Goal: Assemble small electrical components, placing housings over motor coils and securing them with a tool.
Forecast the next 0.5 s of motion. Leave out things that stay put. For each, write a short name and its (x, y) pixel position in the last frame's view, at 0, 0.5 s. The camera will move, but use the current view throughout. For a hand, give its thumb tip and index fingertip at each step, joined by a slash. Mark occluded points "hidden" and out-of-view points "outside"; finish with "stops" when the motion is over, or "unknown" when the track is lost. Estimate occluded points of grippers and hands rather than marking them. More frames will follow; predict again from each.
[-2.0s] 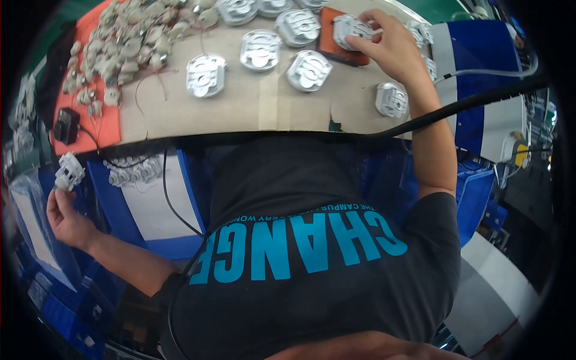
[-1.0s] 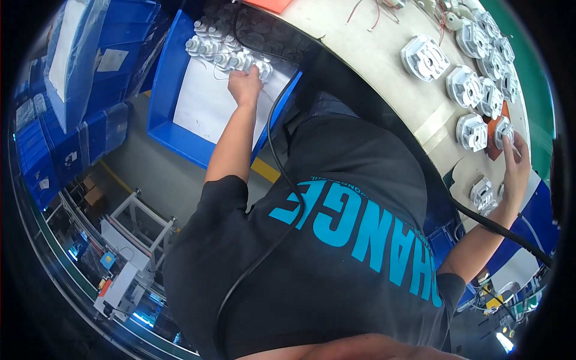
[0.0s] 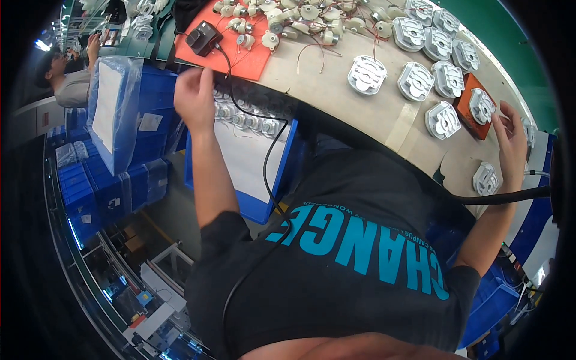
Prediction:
left hand: (212, 69)/(206, 73) (218, 25)/(211, 21)
right hand: (495, 114)/(500, 103) (501, 127)/(507, 114)

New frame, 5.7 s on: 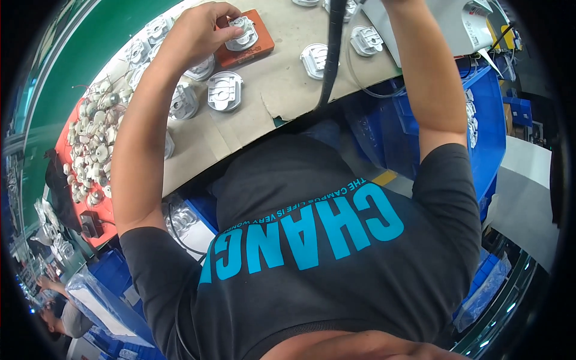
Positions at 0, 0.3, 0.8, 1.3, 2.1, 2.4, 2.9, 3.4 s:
white plastic housing: (240, 34) (241, 32) (74, 100) (154, 254) (193, 202) (195, 204) (195, 211) (192, 208)
white plastic housing: (318, 61) (320, 60) (269, 24) (262, 22) outside (274, 3) (259, 23) (248, 29)
small cream motor with wires: (237, 24) (237, 21) (53, 128) hidden hidden hidden hidden hidden
left hand: (239, 29)/(234, 15) (236, 25)/(232, 12) (51, 148)/(42, 131) (153, 264)/(149, 265) (193, 201)/(194, 211) (201, 200)/(204, 208) (207, 200)/(207, 210) (201, 202)/(200, 214)

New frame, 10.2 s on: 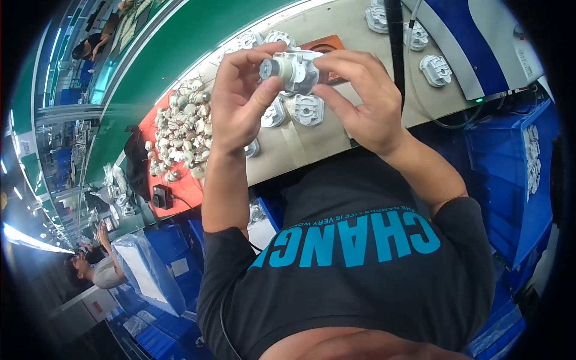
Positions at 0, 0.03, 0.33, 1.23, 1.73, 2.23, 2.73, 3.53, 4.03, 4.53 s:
white plastic housing: (304, 71) (303, 72) (303, 77) (310, 82) (311, 85) (313, 86) stops
small cream motor with wires: (277, 69) (277, 71) (285, 76) (297, 78) (298, 81) (302, 85) (306, 84) stops
left hand: (279, 78)/(265, 51) (280, 82)/(266, 54) (292, 89)/(277, 60) (286, 66)/(293, 57) (286, 71)/(303, 60) (292, 74)/(304, 59) (292, 73)/(307, 61) (285, 69)/(313, 64) (287, 67)/(313, 64) (291, 67)/(315, 64)
right hand: (319, 90)/(322, 66) (318, 89)/(320, 64) (319, 90)/(319, 70) (324, 87)/(324, 70) (326, 88)/(323, 69) (329, 92)/(327, 74) (328, 91)/(331, 72) (326, 90)/(332, 71) (329, 86)/(332, 70) (331, 88)/(335, 75)

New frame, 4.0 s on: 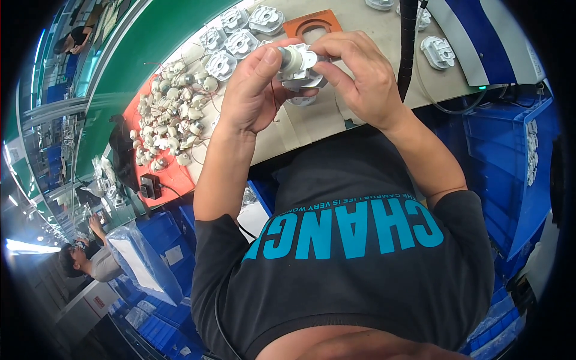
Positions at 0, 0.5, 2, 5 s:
white plastic housing: (303, 67) (305, 67) (318, 31) (317, 32)
small cream motor with wires: (288, 59) (293, 60) hidden (310, 23)
left hand: (270, 45)/(300, 42) (276, 45)/(303, 42) (327, 34)/(320, 10) (309, 27)/(297, 23)
right hand: (318, 65)/(321, 48) (320, 67)/(324, 54) (440, 56)/(464, 44) unknown

